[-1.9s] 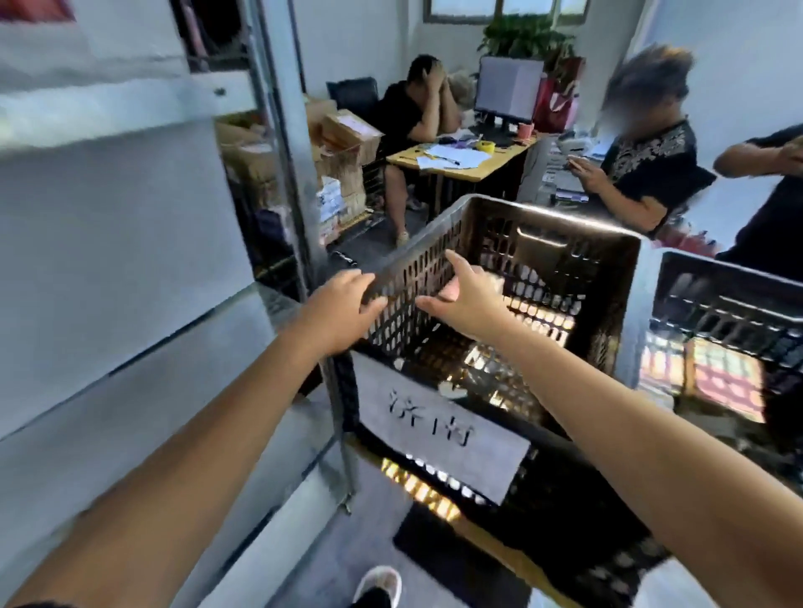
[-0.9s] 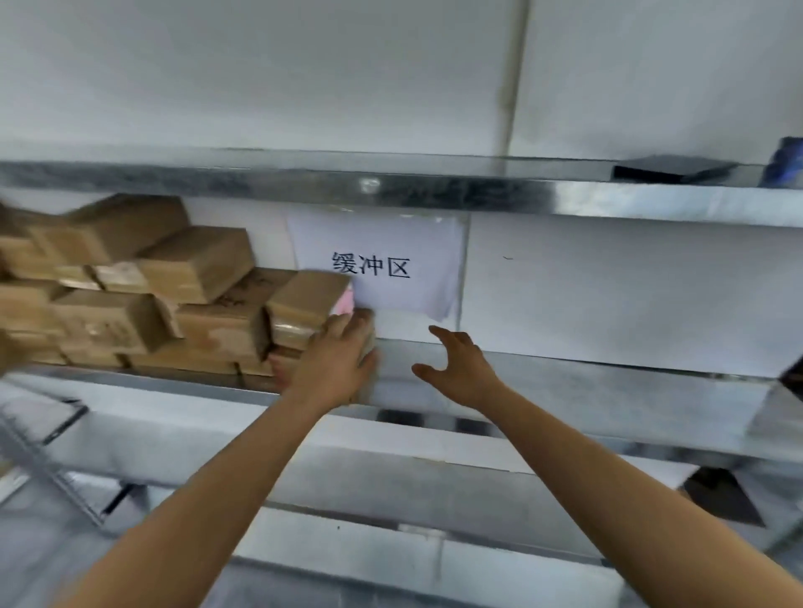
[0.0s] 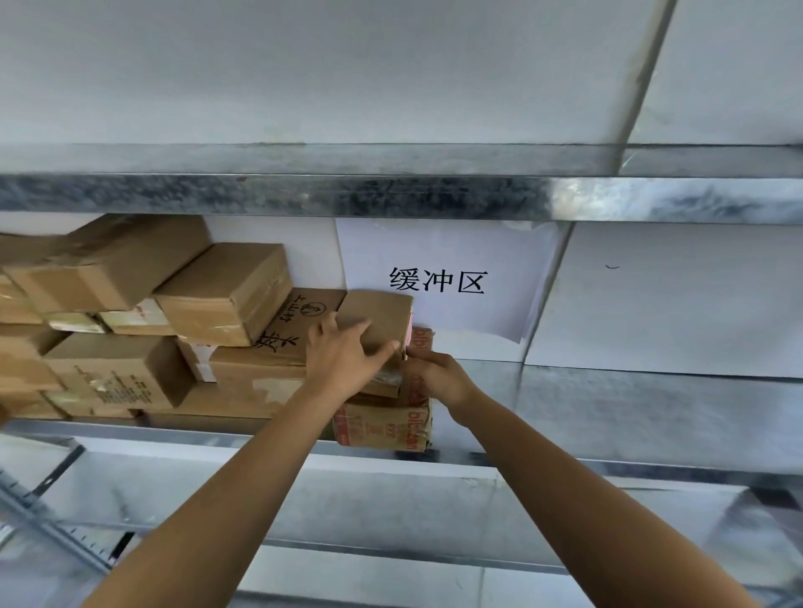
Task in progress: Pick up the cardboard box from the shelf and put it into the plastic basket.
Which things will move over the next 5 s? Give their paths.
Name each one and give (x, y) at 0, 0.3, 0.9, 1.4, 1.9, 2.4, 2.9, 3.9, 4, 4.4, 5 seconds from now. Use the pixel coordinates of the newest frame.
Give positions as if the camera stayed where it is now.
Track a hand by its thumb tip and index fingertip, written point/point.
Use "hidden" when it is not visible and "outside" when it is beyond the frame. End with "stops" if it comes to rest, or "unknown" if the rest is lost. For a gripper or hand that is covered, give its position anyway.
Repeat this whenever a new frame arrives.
small taped cardboard box with pink note: (374, 332) (374, 330) (428, 307) (494, 350) (506, 361) (537, 372) (763, 454) hidden hidden outside outside
left hand: (394, 339)/(367, 314) (396, 336)/(366, 312) (432, 328)/(402, 306) (455, 347)/(454, 326) (459, 280)/(464, 301) (526, 325)/(494, 291) (695, 377)/(680, 371) outside outside outside outside
right hand: (394, 367)/(396, 355) (400, 363)/(400, 343) (453, 340)/(453, 315) (533, 339)/(552, 285) (548, 377)/(542, 333) (564, 389)/(570, 370) outside unknown

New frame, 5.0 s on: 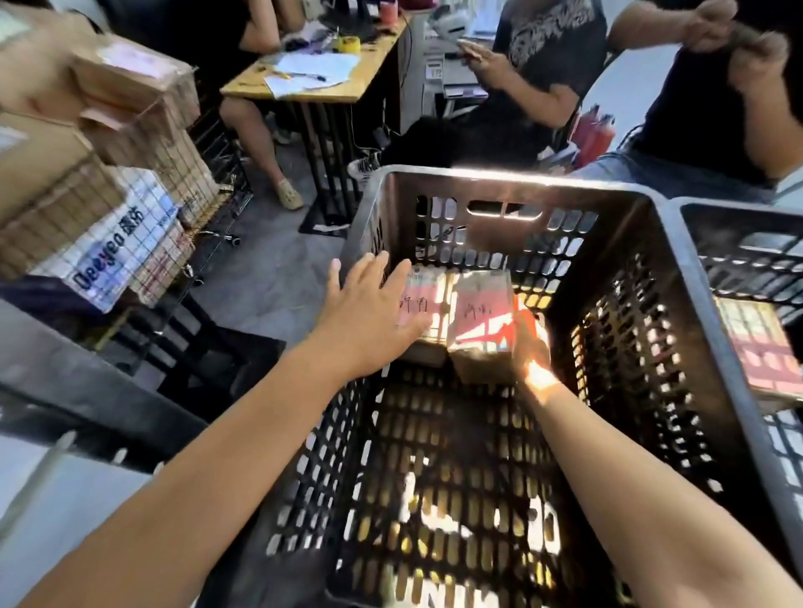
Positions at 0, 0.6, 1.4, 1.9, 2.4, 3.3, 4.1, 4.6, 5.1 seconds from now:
left hand: (427, 308)/(405, 247) (430, 311)/(406, 251) (419, 323)/(404, 271) (448, 535)/(397, 444) outside unknown
right hand: (507, 310)/(501, 314) (471, 346)/(504, 309) (470, 346)/(504, 304) (484, 504)/(476, 410) unknown

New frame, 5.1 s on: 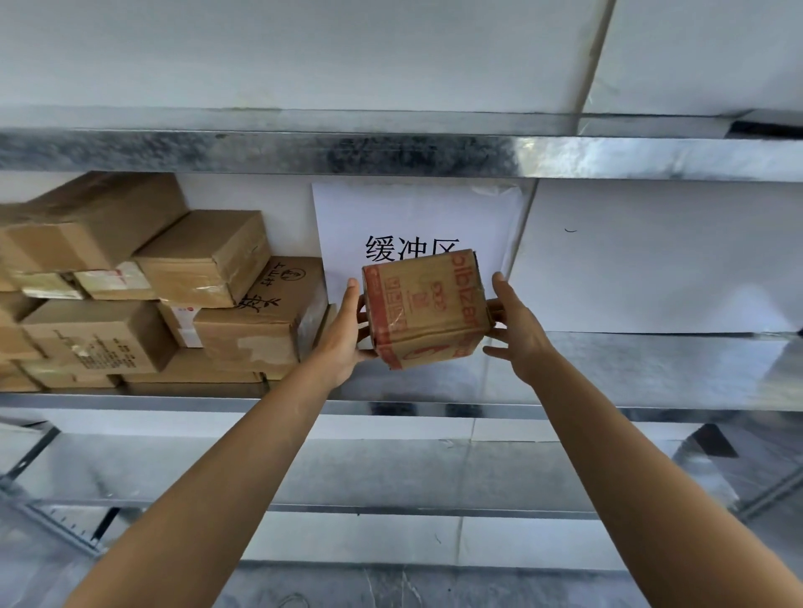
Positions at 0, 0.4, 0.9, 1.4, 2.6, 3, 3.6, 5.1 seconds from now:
cardboard box with red print: (425, 308) (427, 329) (454, 323) (595, 332) hidden hidden hidden hidden
left hand: (352, 279)/(384, 297) (376, 307)/(382, 311) (422, 302)/(407, 306) (557, 343)/(534, 305) unknown
right hand: (492, 276)/(469, 306) (489, 333)/(473, 323) (500, 339)/(505, 347) (612, 372)/(664, 323) unknown

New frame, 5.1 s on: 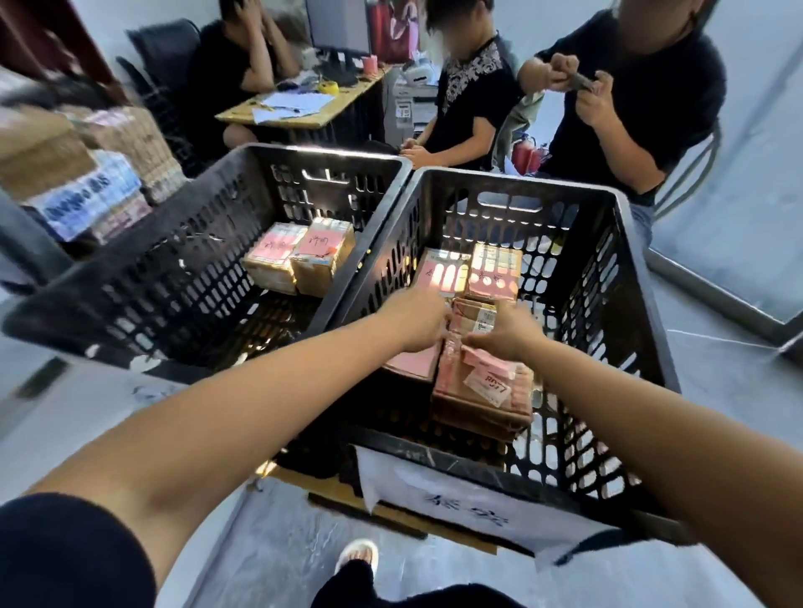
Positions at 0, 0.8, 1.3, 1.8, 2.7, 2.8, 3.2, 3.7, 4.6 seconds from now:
left hand: (453, 321)/(455, 309) outside unknown
right hand: (455, 338)/(492, 300) outside unknown

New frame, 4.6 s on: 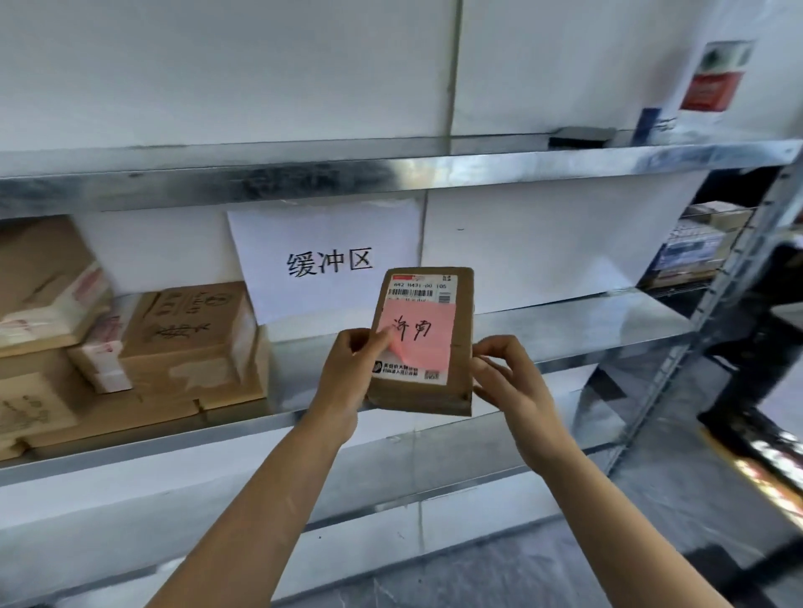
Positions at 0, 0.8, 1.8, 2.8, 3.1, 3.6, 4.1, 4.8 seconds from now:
plain brown cardboard box with pink note: (423, 340) outside outside outside outside stops
left hand: (397, 319)/(392, 332) outside outside outside outside outside outside (698, 325)/(675, 307)
right hand: (471, 367)/(469, 355) outside outside outside outside outside outside (766, 321)/(778, 288)

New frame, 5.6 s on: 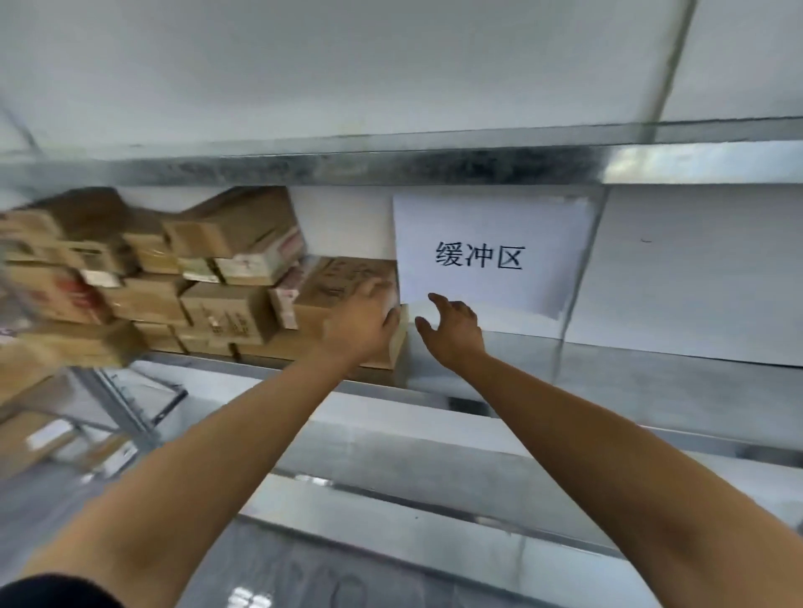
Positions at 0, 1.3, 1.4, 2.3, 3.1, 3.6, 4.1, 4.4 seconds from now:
cardboard box with black characters and blue note: (341, 298) (339, 316) (347, 318) (457, 350) outside hidden hidden hidden
left hand: (394, 303)/(390, 278) (348, 364)/(316, 325) (355, 369)/(323, 327) (388, 341)/(414, 329) outside outside unknown
right hand: (419, 318)/(433, 292) (371, 335)/(388, 320) (388, 333)/(397, 325) (526, 355)/(515, 355) outside unknown

